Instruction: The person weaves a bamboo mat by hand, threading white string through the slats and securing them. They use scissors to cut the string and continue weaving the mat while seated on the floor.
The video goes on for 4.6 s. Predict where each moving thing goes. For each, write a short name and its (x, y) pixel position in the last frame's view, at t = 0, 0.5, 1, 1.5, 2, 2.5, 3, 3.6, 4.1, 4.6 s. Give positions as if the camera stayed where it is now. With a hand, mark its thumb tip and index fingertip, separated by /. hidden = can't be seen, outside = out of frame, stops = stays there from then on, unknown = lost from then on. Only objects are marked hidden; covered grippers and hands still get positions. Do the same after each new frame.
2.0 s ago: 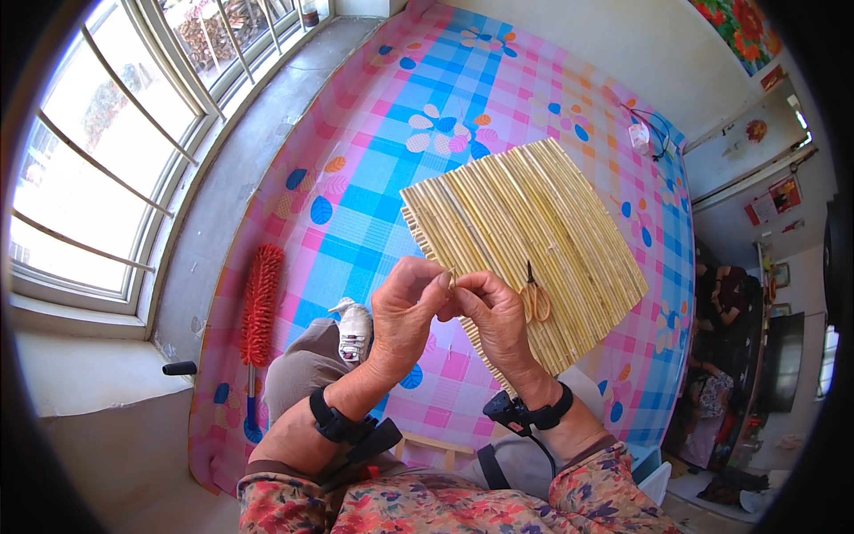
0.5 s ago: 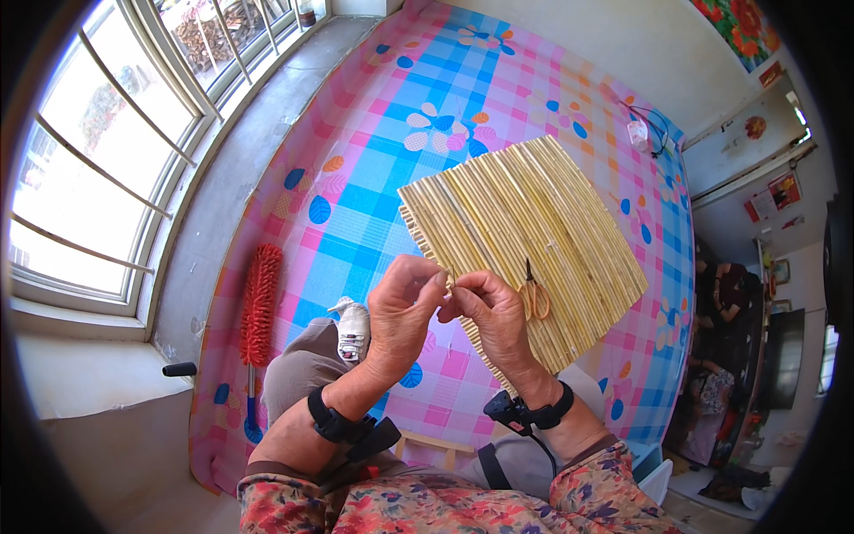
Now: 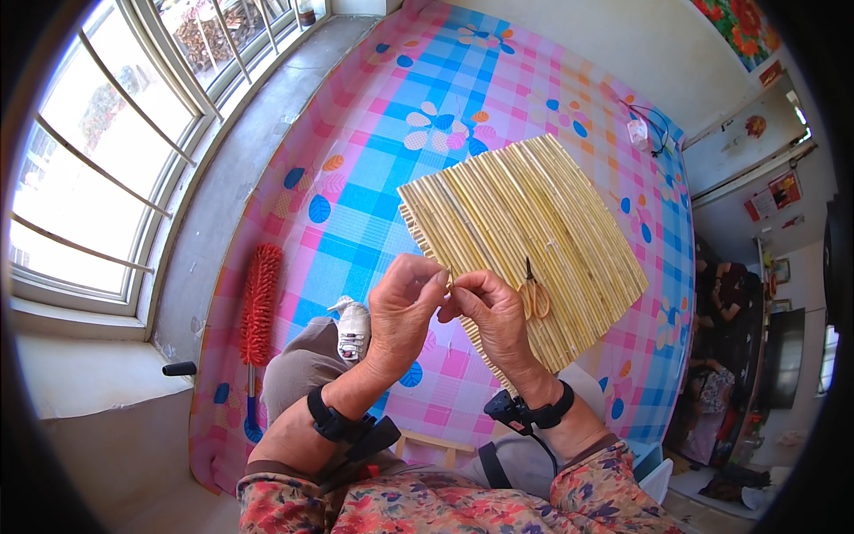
white string: (448, 284) (448, 286) (452, 282) (467, 287) (472, 294) (472, 295) (474, 292) (476, 293) (482, 292) (488, 294)
left hand: (444, 276)/(441, 276) (444, 275)/(441, 275) (448, 277)/(446, 277) (465, 294)/(467, 293) (470, 298)/(472, 299) (473, 301)/(467, 299) (474, 297)/(472, 297) (475, 302)/(471, 301) (479, 302)/(473, 300) (487, 308)/(482, 305)
right hand: (456, 291)/(451, 284) (457, 292)/(451, 285) (456, 293)/(452, 285) (477, 285)/(472, 277) (477, 294)/(477, 287) (477, 296)/(480, 290) (483, 293)/(480, 286) (483, 298)/(484, 293) (492, 289)/(485, 281) (494, 288)/(491, 286)

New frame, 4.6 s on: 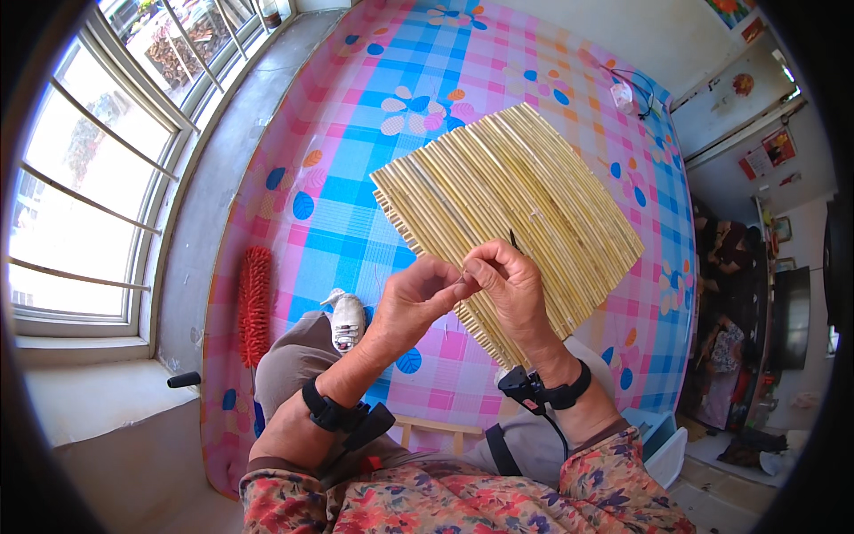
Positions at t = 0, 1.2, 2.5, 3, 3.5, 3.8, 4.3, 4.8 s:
white string: (463, 271) (435, 278) (370, 334) (433, 308) (449, 301) (453, 300) (442, 300) (441, 317)
left hand: (463, 285)/(458, 283) (418, 244)/(421, 249) (256, 336)/(257, 341) (282, 314)/(281, 317) (277, 307)/(275, 311) (280, 301)/(280, 304) (276, 295)/(277, 298) (258, 295)/(261, 294)
right hand: (468, 264)/(465, 263) (450, 286)/(452, 276) (623, 292)/(623, 293) (661, 282)/(664, 284) (664, 279)/(667, 279) (673, 289)/(676, 289) (682, 286)/(684, 286) (687, 316)/(688, 314)

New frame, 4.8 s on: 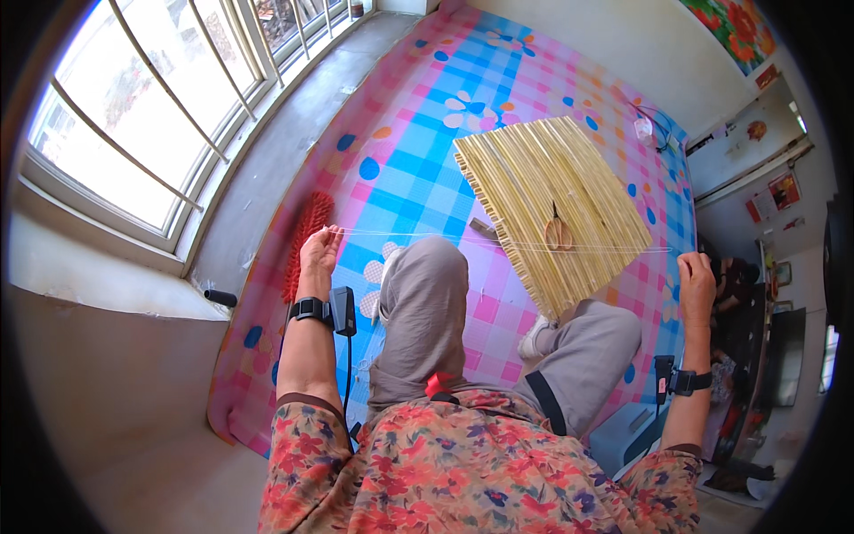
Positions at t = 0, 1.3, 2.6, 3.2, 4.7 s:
white string: (507, 243) (597, 217) (471, 296) (530, 331) (532, 336)
left hand: (323, 228)/(326, 227) (440, 237)/(446, 243) (354, 284)/(357, 287) (374, 313)/(379, 317) (360, 290)/(362, 289)

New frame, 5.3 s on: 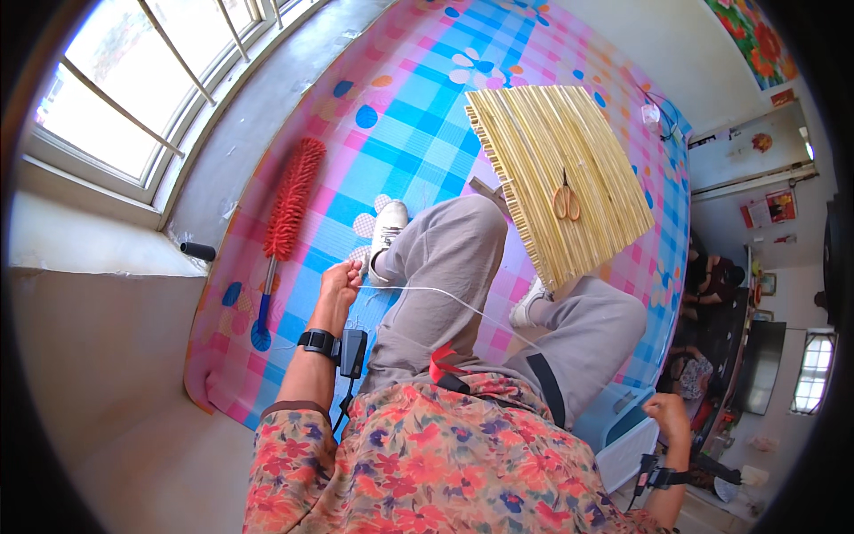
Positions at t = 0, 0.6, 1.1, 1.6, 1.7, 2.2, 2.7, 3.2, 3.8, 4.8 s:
scissors with tan handles: (566, 198) (568, 198) (567, 197) (575, 189) (574, 168) (360, 268) (374, 293) (364, 283) (360, 280) (362, 273)
white string: (474, 310) (455, 330) (428, 328) (435, 322) (434, 320) (408, 322) (397, 319) (393, 313) (416, 307) (412, 305)
left hand: (350, 261)/(352, 262) (346, 286)/(348, 291) (348, 298)/(350, 301) (349, 298)/(354, 301) (349, 294)/(355, 298) (350, 294)/(355, 296) (351, 293)/(354, 297) (350, 287)/(358, 286) (343, 282)/(350, 284) (358, 280)/(368, 287)
right hand: (651, 409)/(651, 408) (583, 215)/(585, 200) (564, 203)/(572, 190) (571, 197)/(577, 185) (570, 176)/(574, 163) (341, 264)/(352, 269) (350, 291)/(373, 300) (348, 282)/(365, 295) (347, 278)/(364, 291) (347, 273)/(357, 276)

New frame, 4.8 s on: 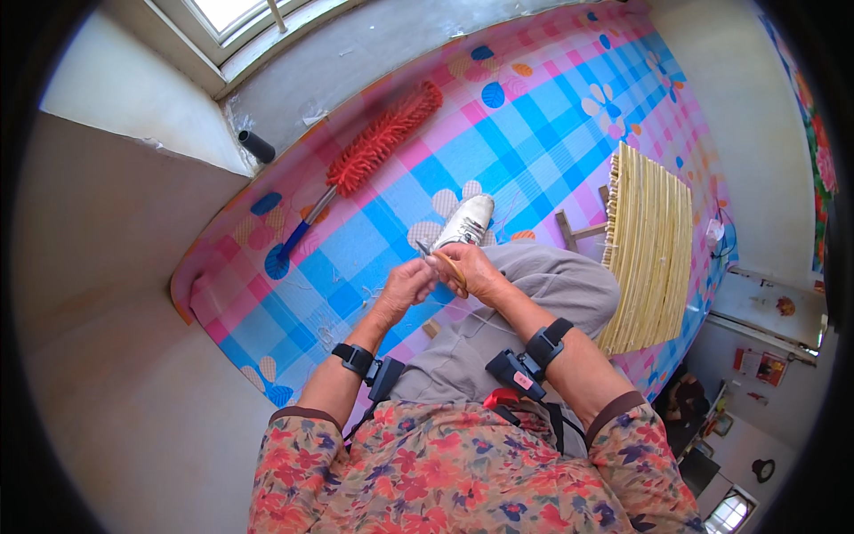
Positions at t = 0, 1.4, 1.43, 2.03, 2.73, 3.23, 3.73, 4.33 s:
scissors with tan handles: (442, 263) (675, 400) (673, 404) (524, 394) hidden hidden hidden hidden
white string: (474, 316) (555, 408) (557, 411) (509, 407) (554, 419) (661, 425) (613, 461) (620, 430)
left hand: (427, 263)/(432, 274) (557, 241)/(553, 249) (568, 247)/(563, 255) (574, 228)/(564, 235) (631, 272)/(620, 278) (718, 386)/(710, 393) (656, 304)/(654, 310) (661, 367)/(657, 369)
right hand: (428, 255)/(430, 260) (677, 399)/(683, 392) (674, 402)/(680, 396) (523, 390)/(517, 393) (541, 388)/(537, 387) (672, 415)/(696, 366) (665, 391)/(660, 385) (648, 388)/(645, 383)

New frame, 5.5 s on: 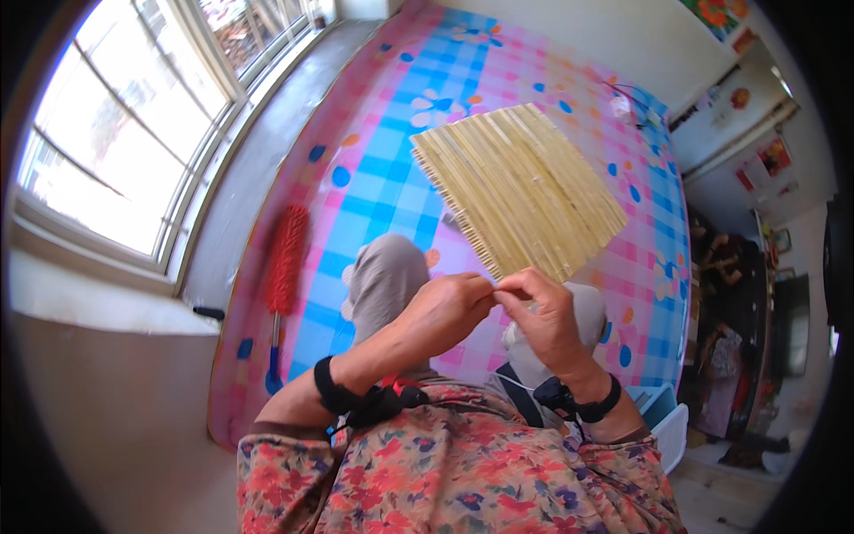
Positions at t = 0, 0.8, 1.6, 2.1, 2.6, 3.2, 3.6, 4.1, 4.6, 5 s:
white string: (514, 380) (527, 324) (510, 314) (487, 362) (543, 225) (482, 180) (478, 213) (468, 217) (470, 218) (474, 225)
small white thread spool: hidden hidden (321, 323) (291, 313) hidden hidden hidden hidden hidden hidden
left hand: (492, 304)/(485, 299) (366, 357)/(370, 349) (327, 331)/(328, 325) (480, 280)/(489, 252) (525, 231)/(525, 237) (474, 185)/(476, 189) (476, 191)/(481, 193) (469, 192)/(472, 199) (471, 195)/(474, 202) (479, 204)/(478, 211)
right hand: (499, 297)/(503, 290) (563, 314)/(564, 318) (544, 306)/(544, 309) (519, 278)/(519, 276) (572, 219)/(566, 221) (490, 181)/(489, 180) (484, 199)/(486, 191) (473, 206)/(478, 196) (483, 194)/(480, 194) (482, 198)/(478, 201)

